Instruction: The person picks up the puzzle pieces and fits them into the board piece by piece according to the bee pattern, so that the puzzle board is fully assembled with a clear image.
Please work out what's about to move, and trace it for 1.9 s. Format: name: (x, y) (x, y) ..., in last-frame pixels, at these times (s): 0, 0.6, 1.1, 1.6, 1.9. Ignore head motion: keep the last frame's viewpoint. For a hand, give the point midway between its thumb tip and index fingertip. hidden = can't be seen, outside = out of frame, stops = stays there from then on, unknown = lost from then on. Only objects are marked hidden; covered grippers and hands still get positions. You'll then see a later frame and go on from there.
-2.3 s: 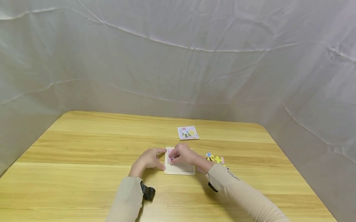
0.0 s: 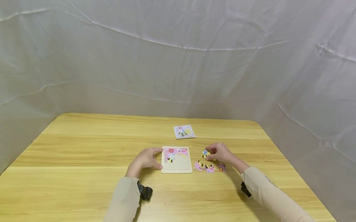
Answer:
puzzle piece with blue wing and stripes: (206, 154) (207, 153) (204, 152) (197, 150) (190, 151)
right hand: (206, 154) (207, 154) (207, 149) (200, 148) (193, 149)

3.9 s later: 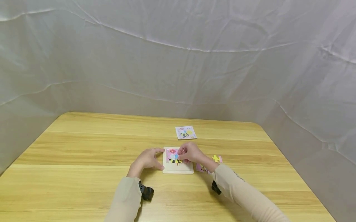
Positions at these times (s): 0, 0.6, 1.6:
right hand: (179, 157) (178, 158) (199, 148)

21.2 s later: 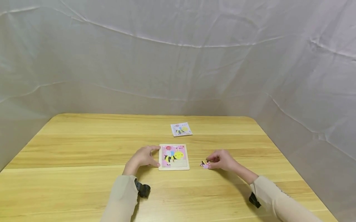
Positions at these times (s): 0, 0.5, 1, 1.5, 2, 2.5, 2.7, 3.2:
pink edge puzzle piece with bee legs: (206, 165) (206, 165) (206, 164) (200, 161) (188, 159) (179, 160) (177, 161) (175, 163)
right hand: (208, 163) (209, 165) (209, 163) (204, 159) (192, 157) (183, 157) (181, 158) (178, 161)

